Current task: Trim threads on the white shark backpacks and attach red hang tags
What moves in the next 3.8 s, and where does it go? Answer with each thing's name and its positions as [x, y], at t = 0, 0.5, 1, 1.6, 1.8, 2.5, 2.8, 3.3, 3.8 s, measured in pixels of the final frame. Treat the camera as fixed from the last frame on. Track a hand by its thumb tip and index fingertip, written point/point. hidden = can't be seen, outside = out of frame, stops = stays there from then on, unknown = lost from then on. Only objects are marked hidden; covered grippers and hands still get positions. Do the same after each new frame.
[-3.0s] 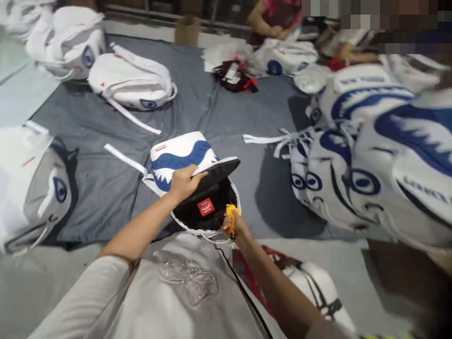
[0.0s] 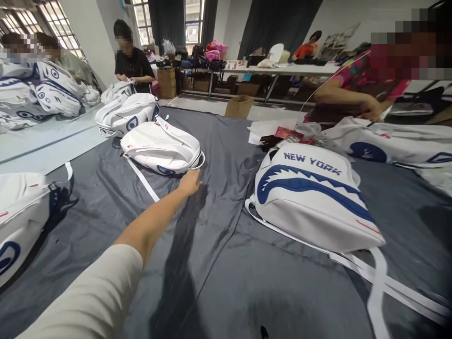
orange air blow gun: hidden hidden outside outside [134, 310] [60, 338] outside outside outside
white shark backpack: [162, 147] [162, 159] [145, 279] [88, 323] [93, 295] [83, 310] [38, 334] [90, 316] [112, 302]
left hand: [202, 184]/[202, 172] [191, 203]/[186, 199] outside outside/[51, 317] [52, 309]/[74, 276] [52, 307]/[64, 326] outside outside [21, 334]/[37, 310]

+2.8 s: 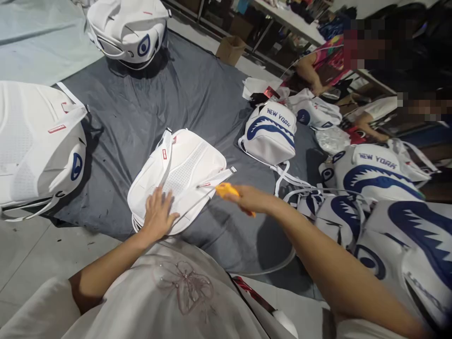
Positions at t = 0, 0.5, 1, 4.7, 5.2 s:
orange air blow gun: [228, 191] [238, 228] [235, 230] hidden hidden
white shark backpack: [178, 182] [184, 185] [186, 183] [233, 199] [210, 198]
left hand: [177, 213]/[173, 192] [175, 200]/[177, 206] [153, 191]/[148, 186] [222, 200]/[226, 184] [188, 248]/[192, 228]
right hand: [225, 189]/[229, 191] [240, 224]/[238, 226] [233, 234]/[233, 231] unknown

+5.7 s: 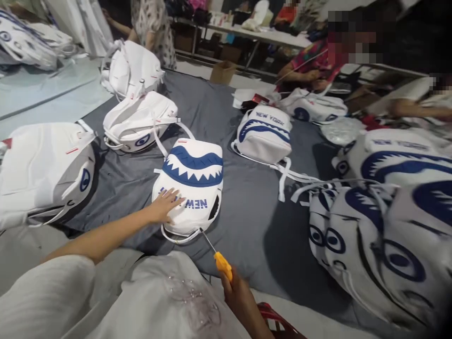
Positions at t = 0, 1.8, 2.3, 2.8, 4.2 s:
orange air blow gun: [223, 266] hidden hidden [194, 257] hidden
white shark backpack: [189, 186] [191, 195] [184, 189] [183, 187] [202, 194]
left hand: [177, 219]/[182, 201] [203, 188]/[201, 188] [201, 202]/[196, 206] [191, 178]/[191, 183] [210, 203]/[208, 204]

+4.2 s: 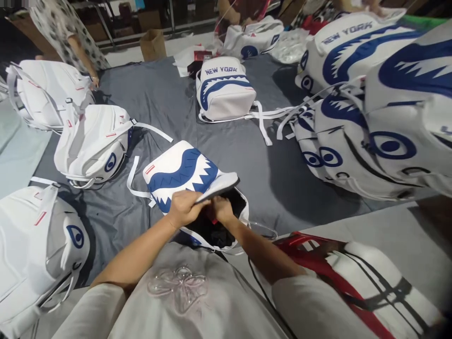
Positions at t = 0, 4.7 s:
white shark backpack: [192, 193] [278, 151]
white shark backpack: [94, 144] [176, 211]
left hand: [204, 199]/[204, 200] [169, 220]/[151, 207]

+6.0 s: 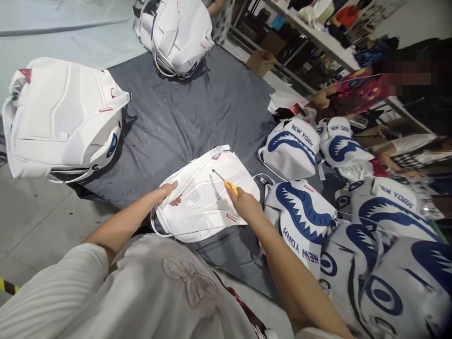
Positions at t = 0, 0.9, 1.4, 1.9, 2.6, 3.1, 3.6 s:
orange air blow gun: [232, 189] [263, 233] [265, 239] [268, 246] [200, 261] hidden hidden
white shark backpack: hidden [210, 197] [209, 197] [215, 198] [213, 195] [220, 201] [216, 197]
right hand: [220, 195]/[221, 200] [262, 233]/[257, 239] unknown

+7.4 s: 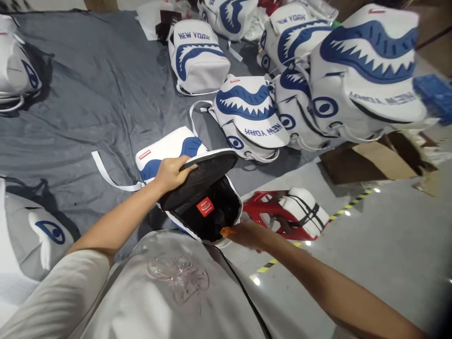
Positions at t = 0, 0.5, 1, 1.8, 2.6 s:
orange air blow gun: [227, 232] [240, 207] [241, 213] [196, 203] [209, 202]
left hand: [198, 166]/[195, 167] [187, 163]/[185, 164] [191, 163]/[189, 165] [181, 155]/[178, 160] [181, 153]/[178, 158]
right hand: [225, 230]/[229, 228] [234, 207]/[241, 213] [236, 213]/[242, 219] [195, 209]/[198, 202] [208, 205]/[210, 207]

